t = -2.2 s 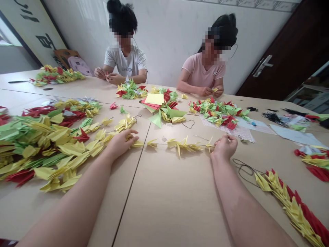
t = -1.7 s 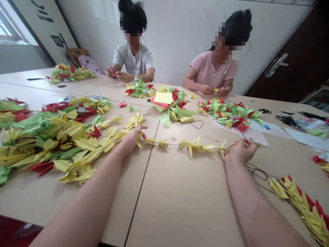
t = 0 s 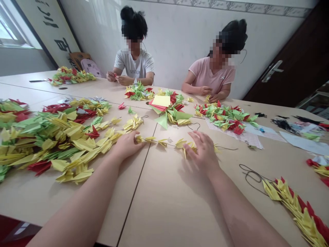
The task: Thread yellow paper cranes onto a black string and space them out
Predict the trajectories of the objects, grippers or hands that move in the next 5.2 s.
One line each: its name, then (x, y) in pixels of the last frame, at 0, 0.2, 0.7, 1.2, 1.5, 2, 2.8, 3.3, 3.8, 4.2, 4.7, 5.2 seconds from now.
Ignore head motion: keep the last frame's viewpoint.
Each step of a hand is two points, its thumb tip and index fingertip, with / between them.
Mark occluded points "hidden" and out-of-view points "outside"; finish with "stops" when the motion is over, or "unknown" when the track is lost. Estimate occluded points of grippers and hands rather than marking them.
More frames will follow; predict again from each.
black string of yellow paper cranes: (180, 144) (175, 150) (164, 166) (164, 169) (164, 168) (164, 167) (164, 167) (166, 168) (166, 167) (164, 168) (166, 165) (167, 164)
left hand: (146, 142)/(139, 134) (142, 139)/(141, 135) (149, 143)/(152, 137) (155, 137)/(152, 140) (157, 131)/(155, 138) (157, 129)/(155, 136) (157, 128)/(154, 136) (154, 130)/(153, 135) (154, 131)/(153, 137) (156, 131)/(154, 136) (163, 141)/(154, 145) (161, 139)/(155, 144)
right hand: (185, 145)/(187, 134) (176, 157)/(174, 148) (153, 138)/(155, 135) (159, 130)/(159, 133) (158, 129)/(159, 132) (158, 126)/(159, 131) (159, 124)/(160, 127) (197, 137)/(195, 136) (186, 139)/(183, 143) (160, 149)/(161, 143) (163, 142)/(162, 144) (163, 139)/(161, 138)

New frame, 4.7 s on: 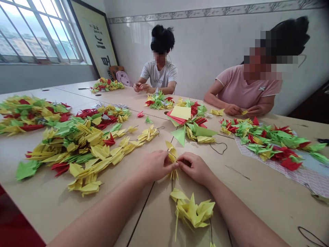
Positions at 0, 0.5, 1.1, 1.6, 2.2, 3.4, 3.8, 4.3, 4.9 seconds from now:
left hand: (178, 163)/(166, 164) (175, 158)/(168, 162) (175, 157)/(169, 161) (175, 157)/(171, 165) (174, 157)/(172, 159) stops
right hand: (178, 162)/(176, 164) (178, 160)/(176, 157) (180, 160)/(176, 160) (180, 159)/(180, 162) (181, 157)/(181, 160) (179, 160)/(178, 162) stops

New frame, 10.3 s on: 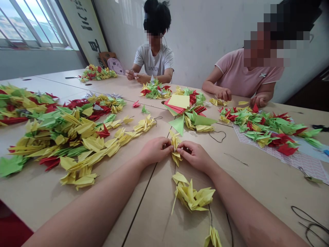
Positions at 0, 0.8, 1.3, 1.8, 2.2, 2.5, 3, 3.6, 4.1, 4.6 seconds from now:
black string of yellow paper cranes: (181, 181) (181, 181) (182, 181) (181, 180) (182, 181) (182, 180) (182, 180) (189, 182) (188, 181) (183, 165)
left hand: (173, 147)/(171, 149) (173, 147)/(171, 149) (173, 147)/(170, 150) (173, 146)/(171, 149) (173, 147)/(170, 150) (173, 147)/(170, 150) (178, 149)/(171, 155) (182, 175)/(178, 173) (184, 167)/(179, 171) (176, 147)/(172, 154)
right hand: (178, 149)/(177, 151) (178, 150)/(177, 152) (178, 150)/(177, 152) (178, 149)/(177, 152) (180, 145)/(179, 151) (175, 151)/(179, 153) (181, 145)/(182, 150) (186, 142)/(186, 148) (187, 143)/(189, 148) (180, 152)/(180, 155)

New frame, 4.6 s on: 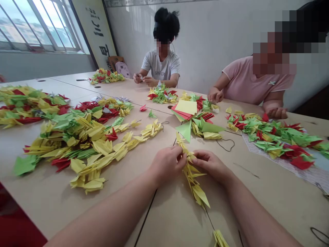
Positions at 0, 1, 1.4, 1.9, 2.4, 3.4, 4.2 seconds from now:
black string of yellow paper cranes: (191, 174) (182, 176) (174, 173) (192, 164) (208, 174) (217, 166) (210, 166)
left hand: (185, 155)/(180, 162) (175, 151)/(171, 159) (168, 142)/(169, 147) (171, 142)/(169, 148) (189, 169)/(186, 165) (183, 166)/(184, 153) (179, 159)/(166, 156)
right hand: (189, 161)/(188, 164) (255, 207)/(252, 177) (220, 226)/(216, 223) (250, 192)/(248, 193) (284, 189)/(289, 187) (289, 188)/(297, 189) (282, 185)/(288, 185)

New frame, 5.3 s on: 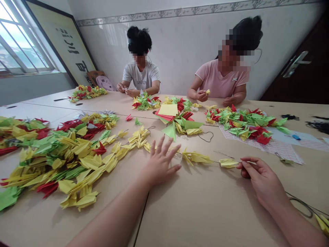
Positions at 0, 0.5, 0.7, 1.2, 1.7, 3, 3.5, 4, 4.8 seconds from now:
left hand: (183, 166)/(182, 146) (185, 173)/(187, 154) (183, 169)/(185, 153) (147, 142)/(141, 138) (148, 137)/(148, 132) (167, 154)/(167, 143) (165, 151)/(164, 142) (159, 148)/(161, 143) (151, 140)/(150, 136)
right hand: (241, 160)/(242, 159) (238, 160)/(241, 159) (238, 159)/(239, 159) (239, 160)/(239, 159) (240, 161)/(242, 160) (241, 161)/(242, 160) (240, 161)/(242, 160) (239, 160)/(241, 160) (247, 160)/(251, 158)

